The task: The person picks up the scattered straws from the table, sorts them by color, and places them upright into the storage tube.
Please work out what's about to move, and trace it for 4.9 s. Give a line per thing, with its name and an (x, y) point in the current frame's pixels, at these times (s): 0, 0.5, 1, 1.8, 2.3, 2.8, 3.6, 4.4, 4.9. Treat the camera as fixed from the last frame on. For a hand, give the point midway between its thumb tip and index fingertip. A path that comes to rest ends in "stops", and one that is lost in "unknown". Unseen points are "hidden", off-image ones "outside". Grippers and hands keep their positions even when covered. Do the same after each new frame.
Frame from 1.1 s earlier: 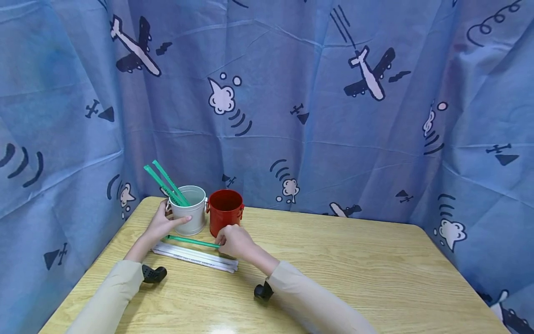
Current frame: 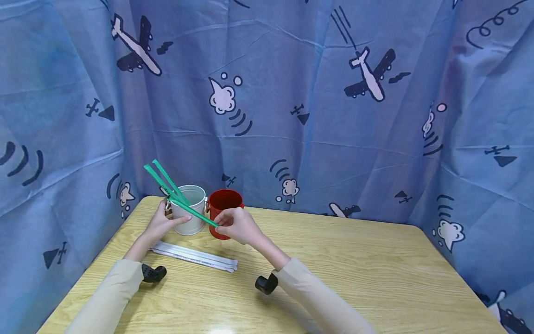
green wrapped straw: (204, 219) (197, 193) (184, 175) (178, 168) (178, 181) (170, 191) stops
left hand: (189, 205) (190, 204) (189, 204) (189, 204) (190, 204) (190, 204) (190, 205) (188, 210) (191, 222)
right hand: (225, 227) (213, 202) (201, 185) (191, 179) (193, 190) (195, 193) (219, 190) (241, 196) (243, 202)

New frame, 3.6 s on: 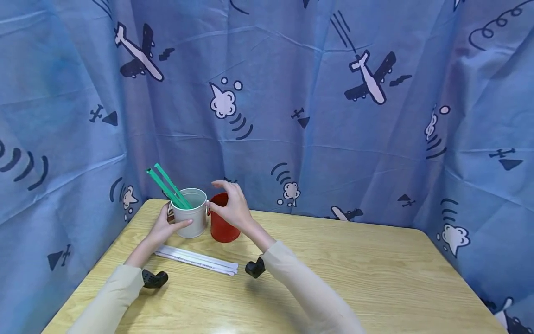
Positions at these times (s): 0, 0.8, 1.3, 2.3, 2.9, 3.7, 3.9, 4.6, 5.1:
white wrapped straw with print: (195, 260) (195, 260) (195, 260) (195, 260) (196, 262) (197, 251) (198, 245) (199, 224) (201, 201)
left hand: (191, 208) (189, 213) (192, 225) (211, 260) (210, 264) (211, 251) (213, 244) (210, 216) (209, 193)
right hand: (220, 193) (241, 199) (244, 205) (239, 208) stops

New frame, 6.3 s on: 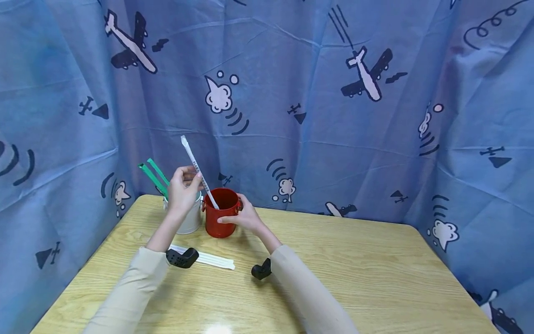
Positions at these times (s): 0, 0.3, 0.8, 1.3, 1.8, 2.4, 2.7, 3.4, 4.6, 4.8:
white wrapped straw with print: (201, 176) (204, 183) (205, 193) (208, 199) stops
left hand: (207, 171) (210, 177) (208, 184) (202, 189) (195, 198) (205, 227) (210, 237) (207, 247) stops

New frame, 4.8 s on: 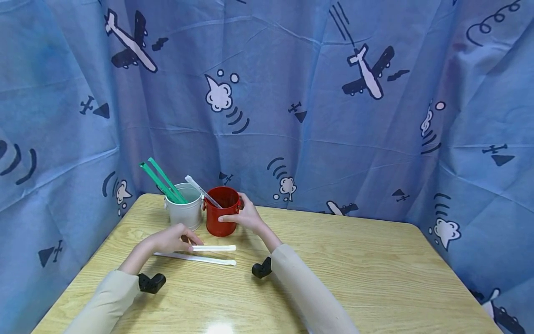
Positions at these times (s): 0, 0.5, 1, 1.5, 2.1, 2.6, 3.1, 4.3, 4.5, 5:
white wrapped straw: (194, 249) (201, 231) (203, 204) (204, 191) (199, 175) (199, 183) (204, 191) (209, 196) stops
left hand: (208, 247) (214, 231) (216, 201) (214, 184) (208, 173) (205, 179) (208, 184) (202, 190) (202, 195) (203, 212)

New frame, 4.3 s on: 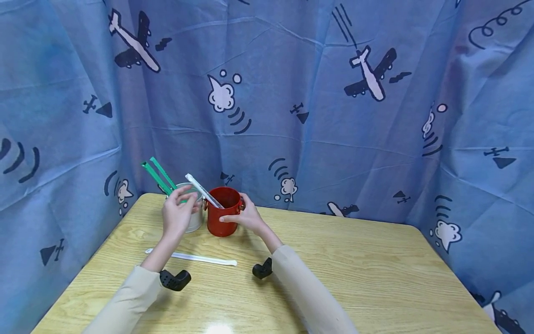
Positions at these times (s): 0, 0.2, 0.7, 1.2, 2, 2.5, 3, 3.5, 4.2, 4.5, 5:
white wrapped straw: (193, 257) (193, 257) (193, 257) (193, 257) (193, 257) (192, 259) (191, 260) (191, 255) (197, 226) (202, 216) (206, 191)
left hand: (204, 189) (204, 195) (205, 212) (210, 226) (207, 247) (203, 256) (202, 260) (202, 256) (209, 226) (214, 213) (216, 188)

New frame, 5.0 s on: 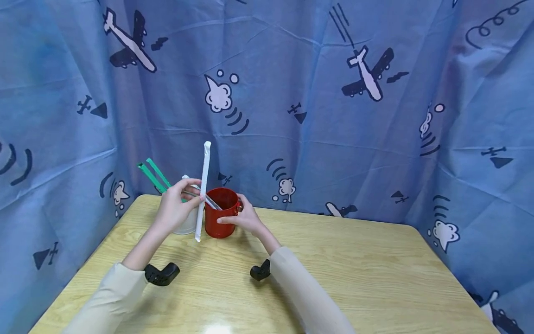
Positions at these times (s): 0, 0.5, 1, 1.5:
white wrapped straw: (203, 192) (206, 167) (212, 178) (210, 189)
left hand: (214, 189) (216, 167) (218, 173) (216, 183)

